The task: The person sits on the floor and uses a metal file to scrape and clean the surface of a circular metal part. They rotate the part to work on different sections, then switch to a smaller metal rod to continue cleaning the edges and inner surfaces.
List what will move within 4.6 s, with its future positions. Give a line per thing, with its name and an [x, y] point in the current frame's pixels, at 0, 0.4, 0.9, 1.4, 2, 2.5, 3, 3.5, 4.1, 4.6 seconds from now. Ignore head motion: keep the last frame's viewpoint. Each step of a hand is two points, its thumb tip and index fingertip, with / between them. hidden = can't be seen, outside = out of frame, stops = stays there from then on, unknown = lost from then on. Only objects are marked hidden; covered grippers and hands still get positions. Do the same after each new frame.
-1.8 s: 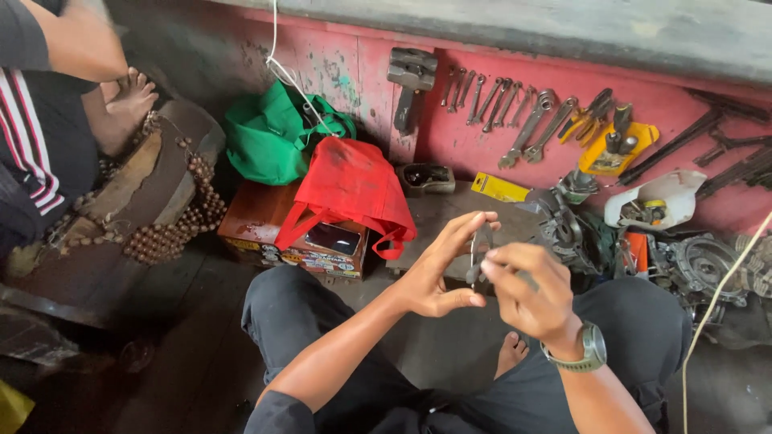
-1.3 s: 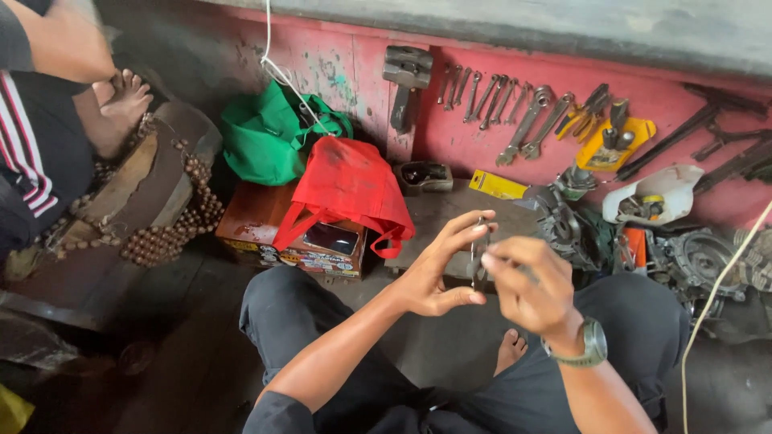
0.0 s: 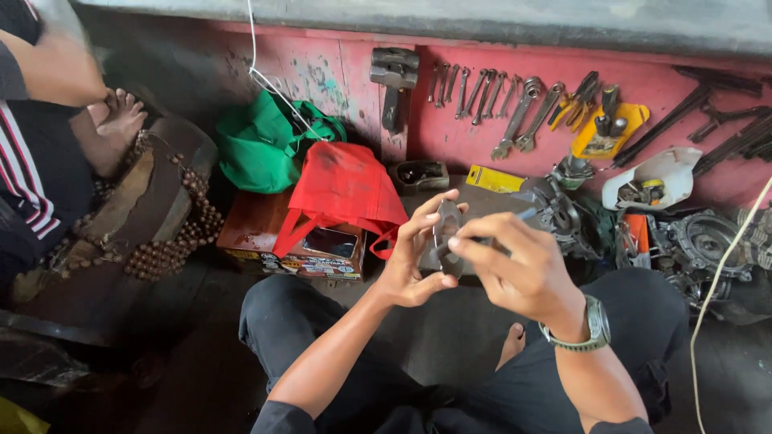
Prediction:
thin metal file: [497, 231] [499, 238] [497, 253] [495, 250] [491, 241] [492, 246] [497, 248] [496, 246] stops

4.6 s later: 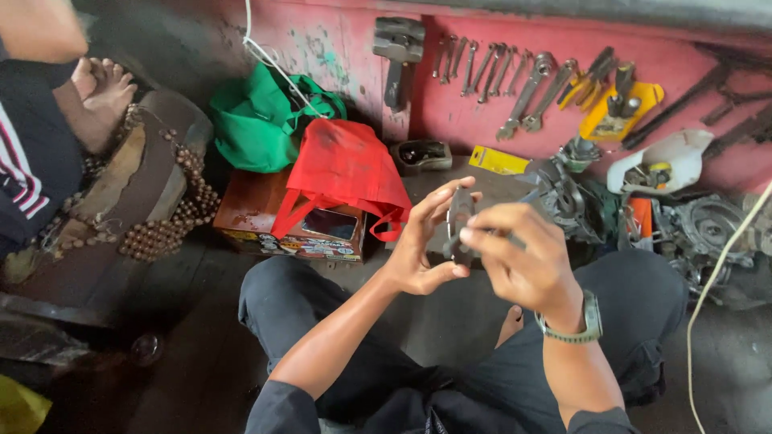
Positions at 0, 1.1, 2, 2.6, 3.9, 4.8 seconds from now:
thin metal file: [504, 233] [508, 234] [500, 237] [513, 230] [506, 224] [518, 221]
left hand: [471, 275]/[452, 190] [470, 281]/[451, 188] [467, 285]/[451, 188] [474, 292]/[464, 185] [466, 281]/[458, 179] [474, 280]/[471, 184]
right hand: [479, 229]/[462, 235] [480, 228]/[463, 232] [478, 234]/[457, 239] [485, 255]/[471, 247] [471, 245]/[460, 247] [488, 223]/[476, 227]

